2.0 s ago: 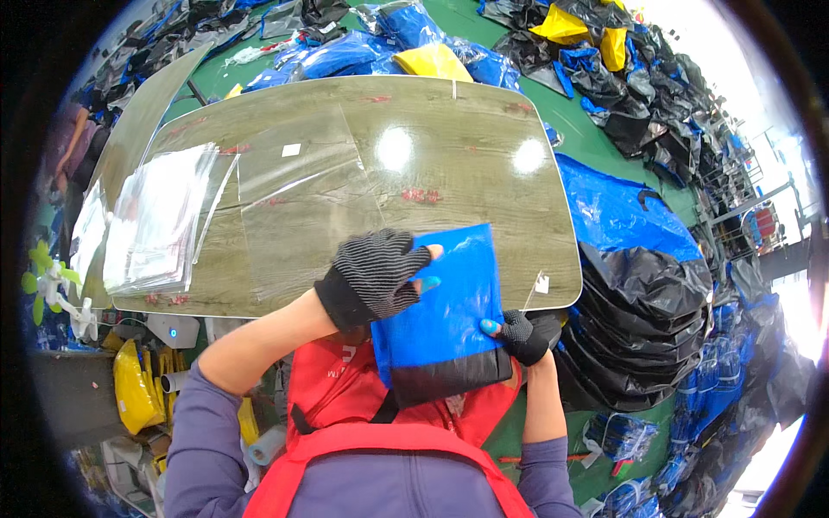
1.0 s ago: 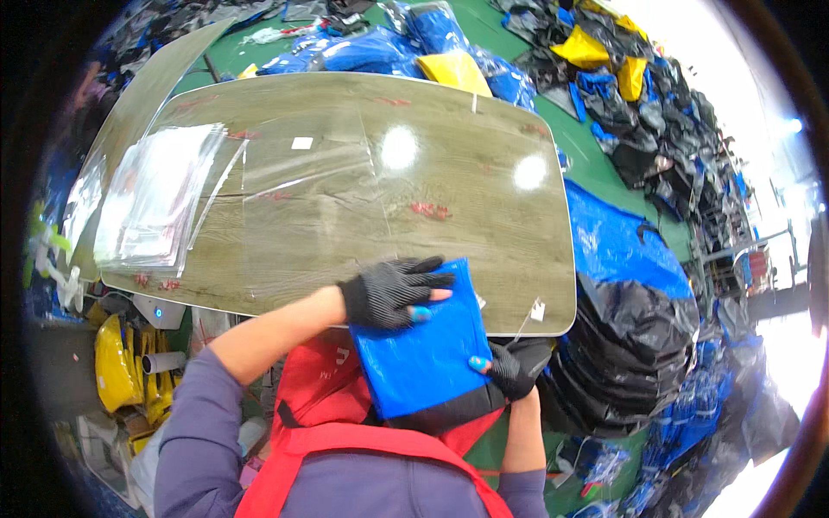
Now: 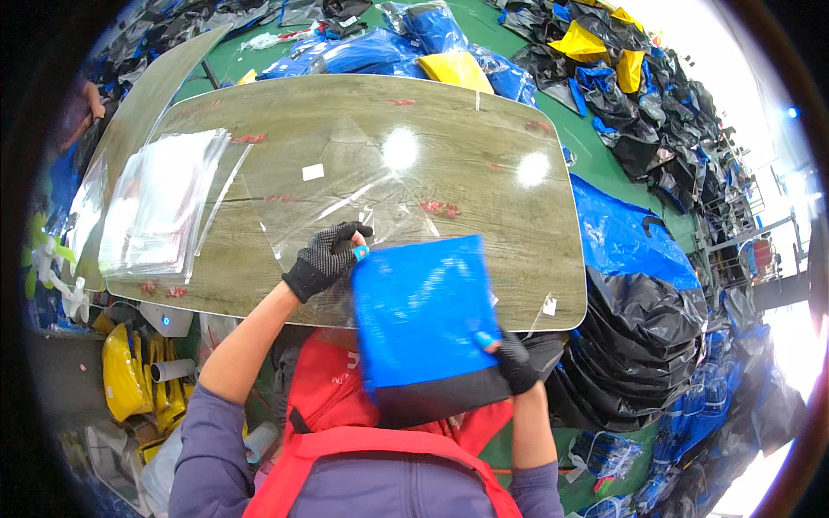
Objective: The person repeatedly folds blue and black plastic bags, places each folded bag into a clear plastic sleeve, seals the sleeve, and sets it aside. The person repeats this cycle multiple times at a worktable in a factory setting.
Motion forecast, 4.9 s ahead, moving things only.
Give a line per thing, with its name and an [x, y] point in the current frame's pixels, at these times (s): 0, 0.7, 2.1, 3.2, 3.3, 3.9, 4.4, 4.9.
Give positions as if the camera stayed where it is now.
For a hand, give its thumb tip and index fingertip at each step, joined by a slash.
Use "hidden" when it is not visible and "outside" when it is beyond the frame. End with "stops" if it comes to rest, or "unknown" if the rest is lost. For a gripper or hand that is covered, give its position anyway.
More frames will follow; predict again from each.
folded blue and black bag: [427, 330] [353, 347] [355, 348] [381, 350] [386, 349] [393, 351] [378, 363] [385, 359]
clear plastic sleeve: [339, 214] [333, 214] [357, 216] [381, 261] [389, 266] [407, 257] [386, 272] [402, 310]
left hand: [362, 256]/[359, 251] [328, 299]/[329, 285] [299, 283]/[276, 254] [299, 303]/[299, 285] [340, 333]/[327, 298] [319, 324]/[321, 306] [289, 351]/[295, 336] [334, 422]/[324, 378]
right hand: [473, 339]/[472, 318] [409, 257]/[406, 269] [427, 306]/[427, 292] [428, 361]/[426, 342] [432, 373]/[434, 349] [455, 336]/[445, 342] [423, 415]/[419, 400] [415, 426]/[418, 395]

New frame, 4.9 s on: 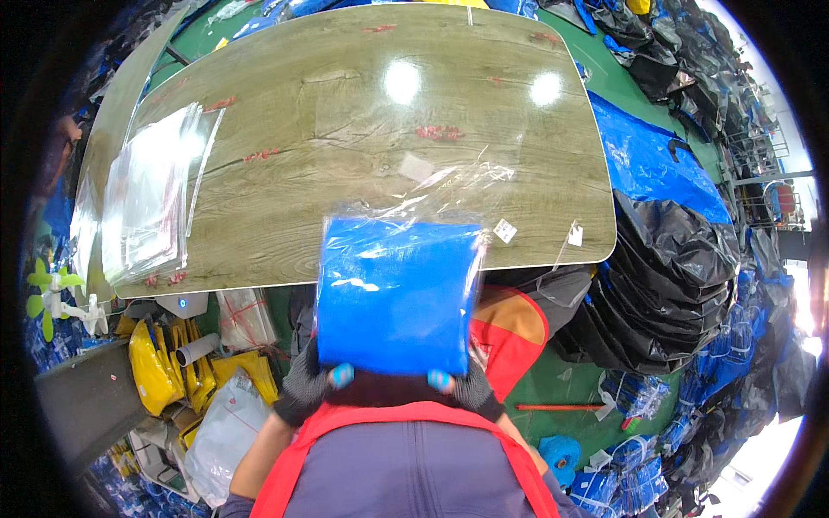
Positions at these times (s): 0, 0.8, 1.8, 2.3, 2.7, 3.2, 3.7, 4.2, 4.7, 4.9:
folded blue and black bag: [396, 308] [398, 312] [362, 289] [372, 313] [367, 293] [378, 252] [373, 325] [375, 321] [370, 311] [371, 309]
clear plastic sleeve: [408, 253] [401, 249] [357, 261] [373, 303] [367, 286] [378, 260] [373, 331] [376, 328] [370, 314] [371, 312]
left hand: [347, 384]/[334, 336] [352, 327]/[348, 280] [323, 323]/[314, 269] [322, 327]/[319, 286] [318, 362]/[308, 290] [267, 230]/[269, 165] [306, 270]/[326, 240] [325, 267]/[339, 233] [318, 229]/[325, 211] [322, 259]/[318, 237]
right hand: [433, 380]/[437, 342] [443, 354]/[434, 326] [427, 286]/[430, 264] [433, 311]/[430, 274] [451, 332]/[443, 289] [452, 236]/[496, 155] [422, 279]/[446, 232] [385, 284]/[410, 239] [412, 275]/[400, 221] [433, 255]/[425, 221]

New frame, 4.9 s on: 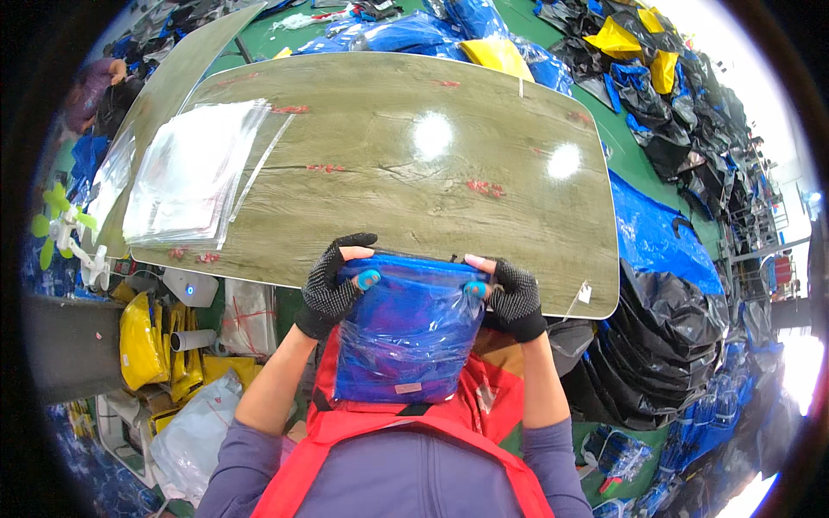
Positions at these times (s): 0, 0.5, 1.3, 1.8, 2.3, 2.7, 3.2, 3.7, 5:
folded blue and black bag: [407, 328] [414, 330] [413, 280] [403, 303] [411, 311] [408, 313] [408, 316] [358, 299] hidden
clear plastic sleeve: [407, 330] [419, 315] [420, 248] [406, 282] [409, 294] [407, 303] [408, 313] [359, 294] hidden
thin white adhesive backing strip: hidden hidden hidden hidden hidden [630, 205] [576, 223] [576, 223] hidden
large blue and black bag: [667, 269] [667, 269] [667, 269] [667, 269] [667, 269] [667, 269] [667, 269] [671, 281] [587, 214]
left hand: [374, 273]/[373, 253] [383, 209]/[384, 218] [364, 209]/[369, 209] [343, 175]/[360, 183] [374, 189]/[383, 185] [351, 167]/[357, 174] [296, 278]/[322, 272] [311, 245]/[316, 226] [305, 184]/[306, 162]
right hand: [469, 290]/[467, 260] [500, 239]/[497, 237] [506, 164]/[468, 150] [500, 197]/[485, 198] [384, 188]/[386, 177] [556, 163]/[553, 163] [495, 312]/[478, 288] [630, 289]/[640, 283] [696, 297]/[712, 297]

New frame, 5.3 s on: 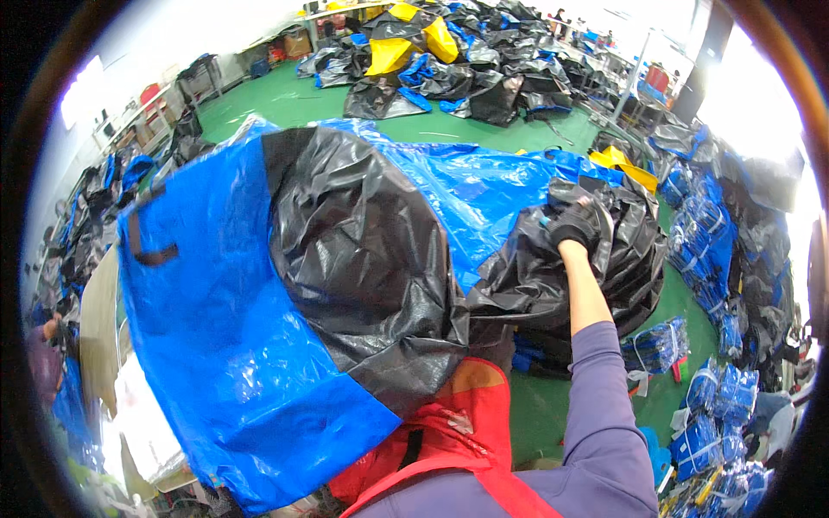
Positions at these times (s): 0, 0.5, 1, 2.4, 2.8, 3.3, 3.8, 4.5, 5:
large blue and black bag: [285, 304] [289, 324] [224, 367] [275, 319] [282, 332] [300, 343] [306, 324] [319, 342] [283, 377]
large blue and black bag: [518, 227] [568, 224] [571, 240] stops
left hand: [222, 467]/[213, 458] [260, 502]/[257, 505] outside [379, 352]/[366, 310] [406, 323]/[393, 282] [428, 337]/[420, 306] [415, 340]/[415, 299] [435, 344]/[433, 305] outside
right hand: [555, 212]/[586, 198] [661, 198]/[675, 196] [351, 214]/[360, 203] [329, 149]/[344, 144] [450, 302]/[446, 266] [441, 316]/[439, 306] [458, 218]/[458, 240] [484, 346]/[480, 331] [435, 320]/[425, 258]

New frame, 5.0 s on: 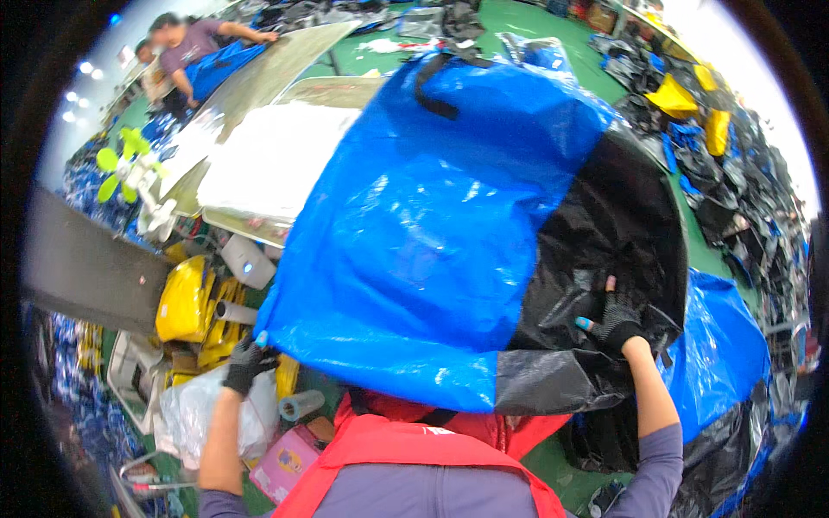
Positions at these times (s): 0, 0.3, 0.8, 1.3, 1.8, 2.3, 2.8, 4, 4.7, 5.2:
large blue and black bag: [479, 246] [455, 246] [467, 214] [470, 262] [492, 241] [493, 222] [496, 199] [486, 228] [503, 247] [481, 291]
left hand: [262, 331]/[269, 334] [198, 290]/[200, 274] [490, 380]/[524, 351] [480, 195]/[485, 177] [368, 79]/[377, 85] [351, 52]/[351, 51] [351, 25]/[354, 9] [315, 71]/[318, 66] [540, 236]/[559, 216] [335, 112]/[338, 100]
right hand: [578, 324]/[614, 276] [588, 326]/[611, 274] [569, 225]/[577, 203] [545, 215]/[561, 191] [576, 220]/[585, 198] [632, 195]/[644, 191] [631, 204]/[646, 200] [629, 208]/[641, 205] [604, 160]/[605, 151] [570, 287]/[564, 282]

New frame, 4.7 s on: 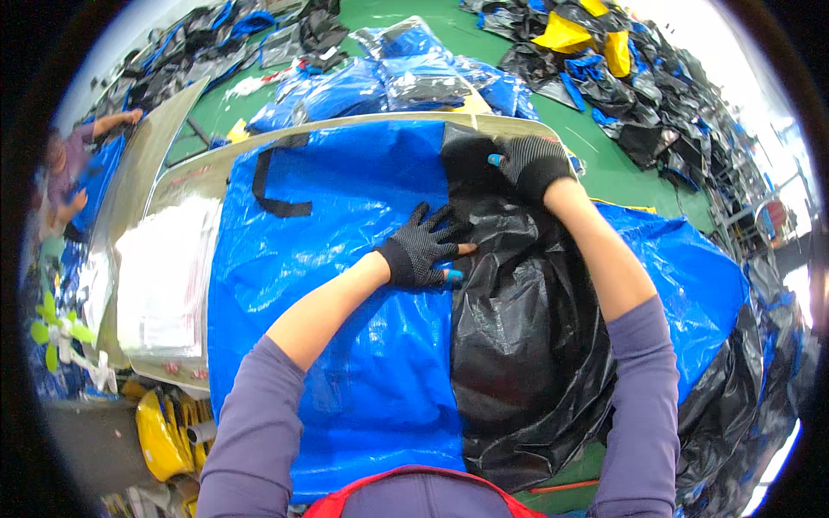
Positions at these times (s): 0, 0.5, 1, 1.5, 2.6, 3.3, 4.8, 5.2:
large blue and black bag: [408, 311] [403, 365] [416, 363] [417, 341] [416, 325] [388, 321] [421, 346] [420, 328]
left hand: [449, 275]/[465, 241] [187, 223]/[187, 204] [308, 306]/[315, 276] [425, 295]/[416, 235] [451, 370]/[479, 335] [216, 375]/[199, 359] [470, 330]/[490, 296] [445, 357]/[467, 336]
right hand: [499, 162]/[498, 147] [499, 326]/[492, 318] [499, 310]/[498, 274] [531, 200]/[545, 166] [489, 290]/[501, 289] [517, 279]/[538, 286] [501, 408]/[507, 387] [470, 278]/[486, 267]

